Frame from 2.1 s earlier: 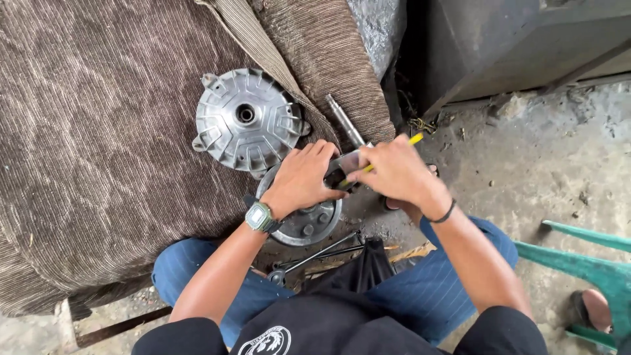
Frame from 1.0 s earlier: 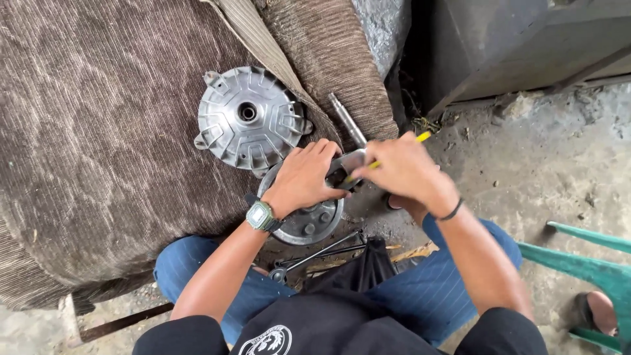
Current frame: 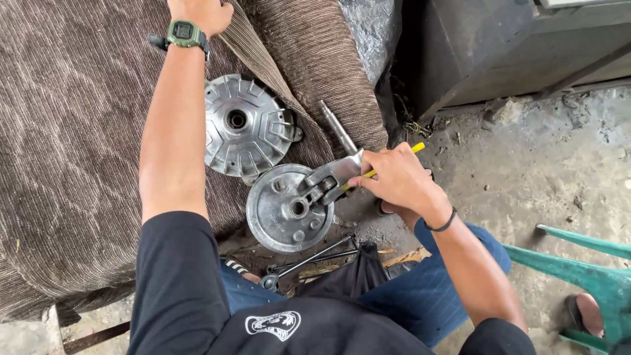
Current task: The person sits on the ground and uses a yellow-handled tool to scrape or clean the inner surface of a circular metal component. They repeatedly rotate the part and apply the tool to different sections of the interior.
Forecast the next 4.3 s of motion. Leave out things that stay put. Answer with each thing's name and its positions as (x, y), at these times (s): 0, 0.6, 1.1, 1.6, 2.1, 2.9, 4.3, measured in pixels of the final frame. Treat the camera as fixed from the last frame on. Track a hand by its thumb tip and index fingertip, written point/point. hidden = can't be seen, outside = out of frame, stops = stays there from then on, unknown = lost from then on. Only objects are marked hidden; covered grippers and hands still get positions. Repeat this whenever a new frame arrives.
yellow-handled brush tool: (383, 168) (382, 167) (383, 163) (388, 154) (384, 157) (376, 161) (387, 154)
left hand: (230, 7)/(218, 16) (241, 48)/(223, 15) (333, 210)/(328, 166) stops
right hand: (349, 183)/(372, 176) (341, 183)/(365, 173) (348, 178)/(368, 167) (357, 173)/(376, 160) (346, 177)/(365, 166) (342, 181)/(363, 170) (355, 171)/(373, 162)

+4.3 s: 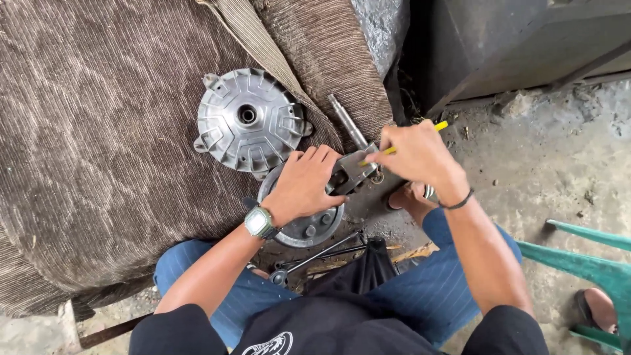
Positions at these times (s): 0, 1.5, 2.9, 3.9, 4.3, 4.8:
left hand: (345, 200)/(337, 160) (344, 198)/(337, 160) (344, 199)/(338, 160) outside (249, 13)/outside (346, 202)/(335, 161)
right hand: (368, 162)/(386, 153) (354, 166)/(375, 160) (368, 163)/(386, 153) (364, 169)/(386, 163) (360, 168)/(382, 163) (364, 166)/(384, 159)

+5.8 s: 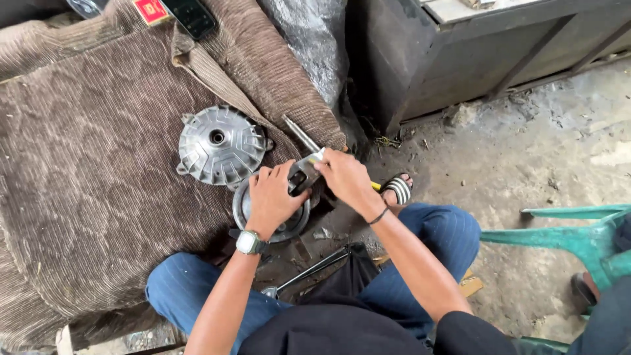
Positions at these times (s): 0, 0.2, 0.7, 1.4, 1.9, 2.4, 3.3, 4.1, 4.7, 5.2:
right hand: (316, 169)/(324, 169) (318, 168)/(326, 171) (310, 173)/(318, 177) (315, 168)/(322, 171) (314, 165)/(320, 170) (312, 166)/(319, 170) (311, 171)/(320, 175) (310, 177)/(316, 181) (319, 163)/(327, 169) (312, 169)/(316, 174)

